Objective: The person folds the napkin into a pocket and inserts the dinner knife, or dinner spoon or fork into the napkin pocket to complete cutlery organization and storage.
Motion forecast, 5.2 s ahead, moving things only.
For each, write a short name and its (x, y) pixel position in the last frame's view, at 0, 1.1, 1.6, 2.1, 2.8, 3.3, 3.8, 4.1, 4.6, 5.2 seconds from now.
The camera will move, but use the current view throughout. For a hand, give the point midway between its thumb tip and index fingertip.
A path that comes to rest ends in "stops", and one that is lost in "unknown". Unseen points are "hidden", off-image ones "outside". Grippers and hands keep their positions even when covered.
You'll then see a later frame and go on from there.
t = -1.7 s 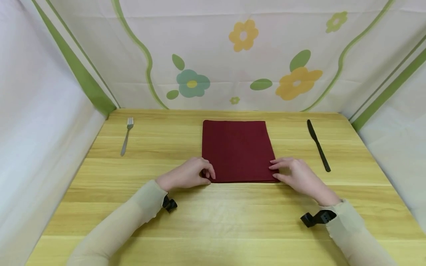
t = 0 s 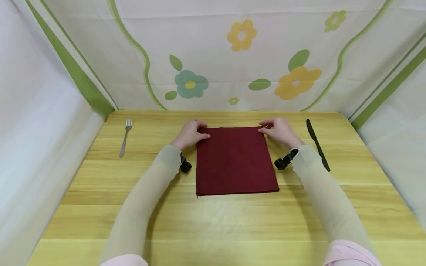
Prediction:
left hand: (208, 130) (208, 126) (207, 124) (207, 125) (204, 128) (193, 141) (191, 167) (192, 182) (197, 175) (200, 174)
right hand: (261, 127) (262, 127) (270, 147) (276, 180) (279, 181) (283, 159) (274, 133) (264, 124) (259, 123) (259, 168)

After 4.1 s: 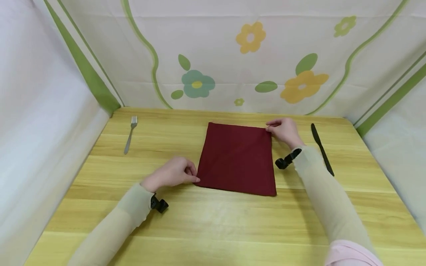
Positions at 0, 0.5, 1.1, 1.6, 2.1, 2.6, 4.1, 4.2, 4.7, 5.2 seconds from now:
dark red cloth napkin: (238, 158) (235, 158) (236, 159) (234, 154) (234, 154) (234, 154) (234, 148) stops
left hand: (196, 181) (202, 174) (204, 173) (203, 169) (204, 182) (204, 179) (203, 170) (203, 170) (202, 166) (202, 156)
right hand: (269, 127) (264, 125) (263, 169) (264, 167) (266, 178) (266, 180) (270, 166) (270, 167) (272, 167) (269, 158)

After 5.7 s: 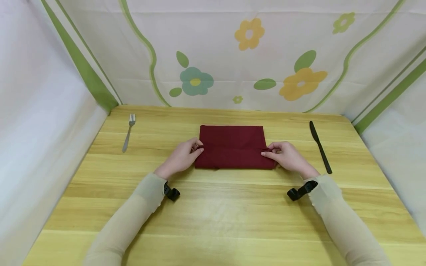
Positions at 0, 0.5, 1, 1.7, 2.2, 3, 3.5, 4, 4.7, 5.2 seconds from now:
left hand: (203, 149) (202, 148) (209, 171) (208, 157) (206, 152) (204, 140) (205, 145) (208, 146) (211, 169) (209, 145)
right hand: (265, 155) (265, 152) (261, 155) (264, 156) (265, 153) (268, 142) (265, 145) (267, 150) (267, 160) (271, 147)

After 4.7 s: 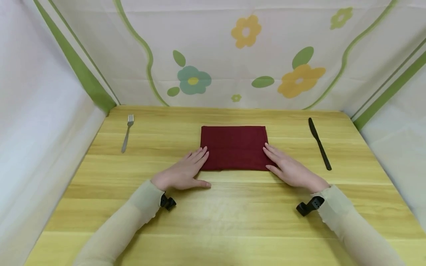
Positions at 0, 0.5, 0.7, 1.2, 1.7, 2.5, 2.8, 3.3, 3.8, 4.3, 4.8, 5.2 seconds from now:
dark red cloth napkin: (234, 149) (236, 150) (236, 150) (235, 150) (235, 150) (236, 152) (236, 150) (236, 147) (236, 158) (238, 158) (239, 154) (238, 154)
left hand: (210, 169) (207, 144) (206, 129) (209, 128) (210, 131) (211, 135) (212, 131) (210, 131) (208, 159) (205, 161) (208, 161) (211, 164)
right hand: (266, 158) (269, 145) (271, 132) (260, 127) (260, 131) (260, 136) (263, 134) (269, 131) (271, 159) (271, 168) (273, 161) (271, 161)

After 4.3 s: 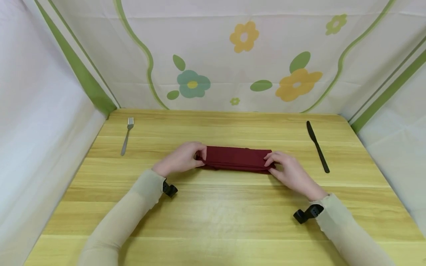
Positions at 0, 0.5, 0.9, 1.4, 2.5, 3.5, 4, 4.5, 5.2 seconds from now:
right hand: (269, 170) (271, 164) (270, 163) (271, 165) (219, 163) (218, 150) (220, 148) (216, 157) (211, 162)

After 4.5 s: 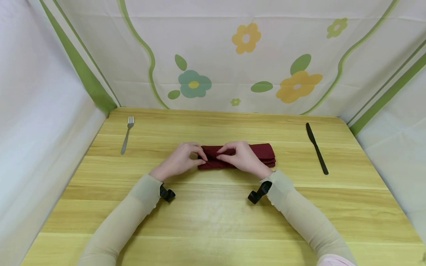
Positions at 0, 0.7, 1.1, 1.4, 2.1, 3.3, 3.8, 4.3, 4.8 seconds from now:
left hand: (205, 163) (204, 165) (205, 166) (205, 165) (208, 156) (215, 170) (215, 168) (211, 169) (210, 169)
right hand: (217, 157) (212, 161) (211, 162) (211, 162) (222, 164) (273, 165) (270, 164) (262, 168) (263, 173)

